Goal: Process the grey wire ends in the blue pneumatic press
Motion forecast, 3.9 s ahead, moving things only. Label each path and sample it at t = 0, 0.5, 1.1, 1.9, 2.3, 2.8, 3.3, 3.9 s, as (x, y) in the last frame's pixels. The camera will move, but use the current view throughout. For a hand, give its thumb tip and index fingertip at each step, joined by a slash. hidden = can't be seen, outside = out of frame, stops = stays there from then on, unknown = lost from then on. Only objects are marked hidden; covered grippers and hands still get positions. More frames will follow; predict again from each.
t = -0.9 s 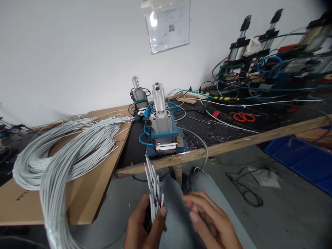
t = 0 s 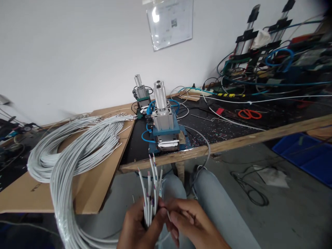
bundle of grey wires: (151, 196) (149, 192) (142, 195) (144, 197) (143, 196) (146, 194) (148, 173) (136, 156)
single grey wire: (169, 216) (166, 212) (158, 218) (159, 217) (159, 217) (160, 214) (166, 194) (175, 171)
left hand: (168, 205)/(166, 212) (161, 199)/(161, 212) (156, 198)/(154, 216) (159, 201)/(156, 214) (156, 200)/(155, 205) (159, 197)/(158, 205) (169, 173)/(165, 185) (155, 153)/(152, 160)
right hand: (170, 212)/(165, 223) (165, 203)/(161, 220) (158, 205)/(151, 222) (157, 206)/(149, 221) (157, 204)/(148, 217) (158, 204)/(151, 218) (176, 207)/(161, 198) (179, 174)/(170, 173)

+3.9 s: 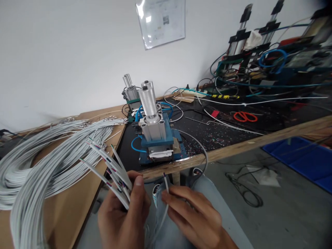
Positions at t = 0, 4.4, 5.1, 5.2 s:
bundle of grey wires: (117, 178) (131, 217) (92, 179) (95, 175)
single grey wire: (168, 194) (156, 239) (166, 175) (166, 172)
left hand: (142, 173)/(139, 179) (154, 218)/(153, 229) (132, 166)/(126, 164) (137, 164)/(129, 161)
right hand: (172, 199)/(162, 196) (159, 231)/(150, 220) (169, 175)/(157, 167) (169, 174)/(158, 167)

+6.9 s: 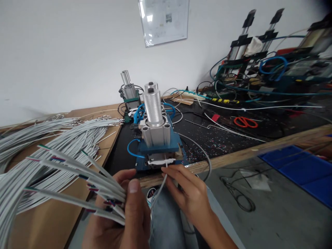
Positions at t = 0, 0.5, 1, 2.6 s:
bundle of grey wires: (96, 187) (119, 214) (135, 231) outside
single grey wire: (165, 178) (171, 203) hidden hidden
right hand: (168, 175)/(160, 169) (178, 214)/(163, 209) outside/(166, 223) outside

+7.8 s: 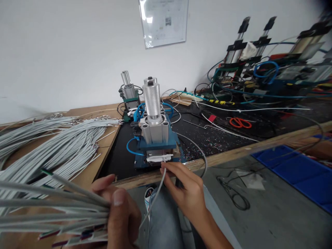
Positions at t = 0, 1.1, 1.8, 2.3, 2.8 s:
bundle of grey wires: (70, 213) hidden hidden outside (159, 246)
single grey wire: (163, 178) (164, 218) hidden hidden hidden
right hand: (165, 172)/(159, 164) (174, 229)/(156, 225) (162, 234)/(154, 238) outside outside

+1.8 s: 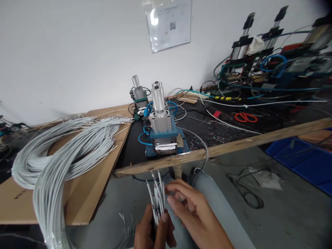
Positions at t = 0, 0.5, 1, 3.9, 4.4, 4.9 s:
bundle of grey wires: hidden (148, 205) (166, 207) (147, 207) stops
single grey wire: hidden (171, 212) hidden (164, 221) stops
right hand: (168, 195)/(162, 199) (172, 214)/(173, 231) (176, 222)/(181, 241) (163, 214)/(155, 221) (163, 214)/(153, 220) (163, 214)/(155, 222)

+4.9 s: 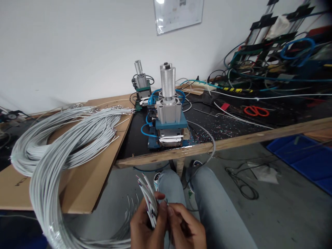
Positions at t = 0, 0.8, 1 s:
bundle of grey wires: (149, 201) (105, 170) (104, 162)
single grey wire: (168, 213) (177, 166) (176, 156)
left hand: (166, 199)/(165, 200) (138, 159)/(135, 160) (139, 144)/(134, 152)
right hand: (167, 207)/(158, 213) (175, 168)/(169, 161) (176, 154)/(170, 147)

